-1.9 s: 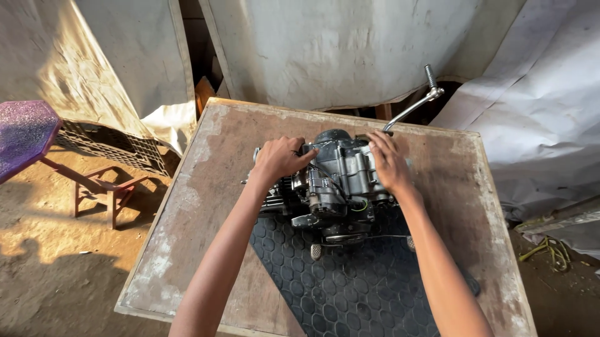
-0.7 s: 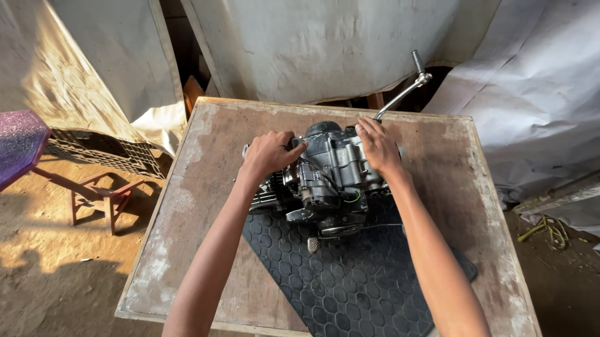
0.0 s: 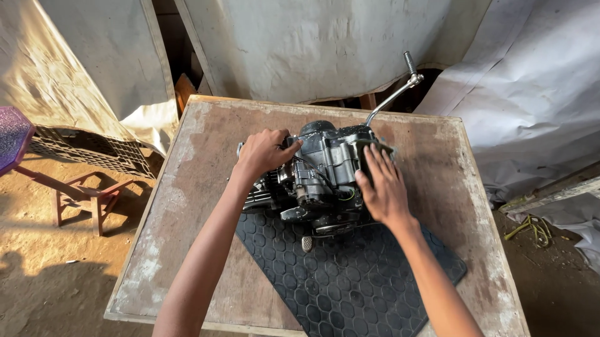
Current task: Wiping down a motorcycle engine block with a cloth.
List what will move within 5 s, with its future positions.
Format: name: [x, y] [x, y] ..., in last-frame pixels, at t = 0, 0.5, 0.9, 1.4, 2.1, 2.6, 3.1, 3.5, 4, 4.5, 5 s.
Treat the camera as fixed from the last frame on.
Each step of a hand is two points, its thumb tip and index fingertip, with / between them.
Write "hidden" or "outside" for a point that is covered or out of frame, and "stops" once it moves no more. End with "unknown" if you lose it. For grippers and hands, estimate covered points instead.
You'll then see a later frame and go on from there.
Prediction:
dark olive cloth: [372, 154] [372, 136] [375, 171] [364, 129] [386, 166] [386, 146] [388, 154] [384, 170] [379, 180] stops
right hand: [356, 174]/[364, 150] [366, 131]/[370, 127] [373, 188]/[376, 163] [363, 127]/[365, 114] [376, 171]/[384, 153] [368, 125]/[366, 119] [372, 129]/[372, 128] [366, 188]/[385, 161] [369, 211]/[378, 183] [366, 212]/[364, 186] [374, 199]/[362, 186]

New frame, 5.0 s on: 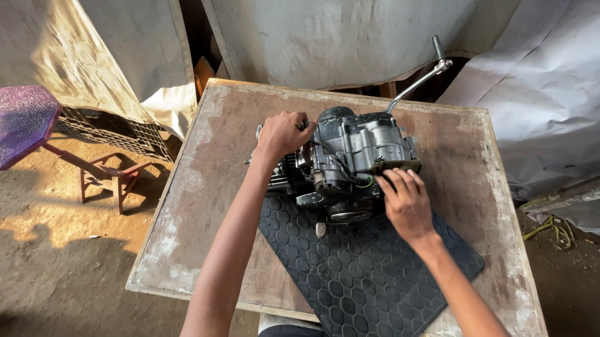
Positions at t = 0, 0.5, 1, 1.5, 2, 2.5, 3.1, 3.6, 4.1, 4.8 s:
dark olive cloth: [397, 167] [396, 165] [343, 129] [357, 139] [348, 122] [359, 134] [371, 137] [373, 134] [375, 137] [385, 123]
right hand: [390, 189]/[378, 176] [413, 147]/[405, 137] [347, 132]/[349, 114] [360, 163]/[355, 145] [356, 127]/[356, 111] [372, 145]/[360, 135] [368, 144]/[382, 129] [385, 140]/[387, 119] [384, 139]/[395, 133] [378, 121]/[396, 113]

